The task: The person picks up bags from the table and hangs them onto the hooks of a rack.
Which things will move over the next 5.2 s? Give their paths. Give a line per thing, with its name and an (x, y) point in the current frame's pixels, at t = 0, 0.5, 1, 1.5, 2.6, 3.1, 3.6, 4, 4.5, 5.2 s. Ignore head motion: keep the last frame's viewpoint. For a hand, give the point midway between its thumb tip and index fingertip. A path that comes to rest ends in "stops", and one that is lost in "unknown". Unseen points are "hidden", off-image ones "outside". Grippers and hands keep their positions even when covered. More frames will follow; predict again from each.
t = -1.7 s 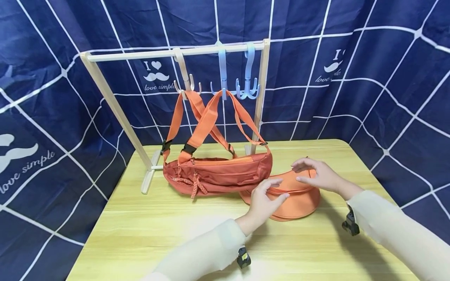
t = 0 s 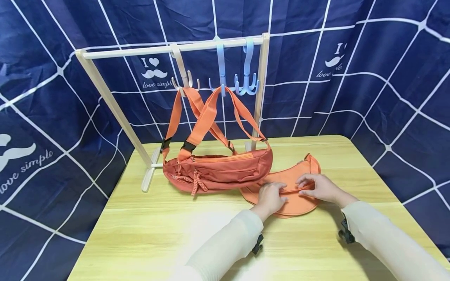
light orange crescent bag: (289, 192) (289, 192) (289, 192) (289, 192) (300, 210) (307, 227) (308, 232) (307, 230) (297, 211) (283, 188)
left hand: (295, 193) (291, 196) (291, 198) (299, 199) (312, 190) (320, 180) (326, 170) (321, 156) (311, 140) (287, 115)
right hand: (305, 190) (305, 193) (305, 194) (310, 192) (327, 185) (338, 173) (343, 161) (339, 148) (330, 136) (306, 111)

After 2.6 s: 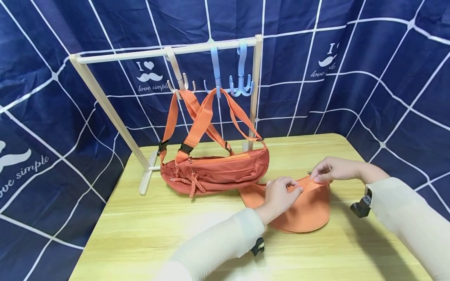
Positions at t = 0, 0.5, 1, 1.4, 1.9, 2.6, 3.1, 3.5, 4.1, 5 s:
light orange crescent bag: (297, 208) (305, 225) (305, 229) (304, 227) (294, 209) (280, 187) (271, 181) (258, 173) (255, 172) (255, 170)
left hand: (309, 189) (316, 178) (321, 168) (316, 154) (305, 139) (281, 115) (264, 100) (253, 88) (247, 76) (247, 86)
right hand: (323, 183) (333, 170) (337, 159) (334, 146) (324, 134) (300, 110) (284, 96) (272, 84) (266, 72) (264, 80)

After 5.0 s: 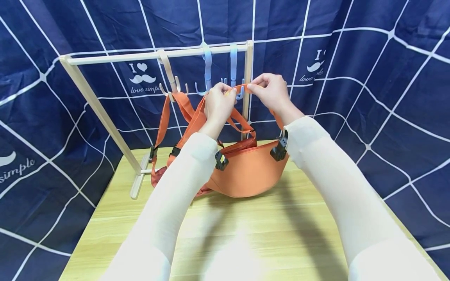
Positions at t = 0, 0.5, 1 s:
left hand: (240, 88) (241, 93) (239, 99)

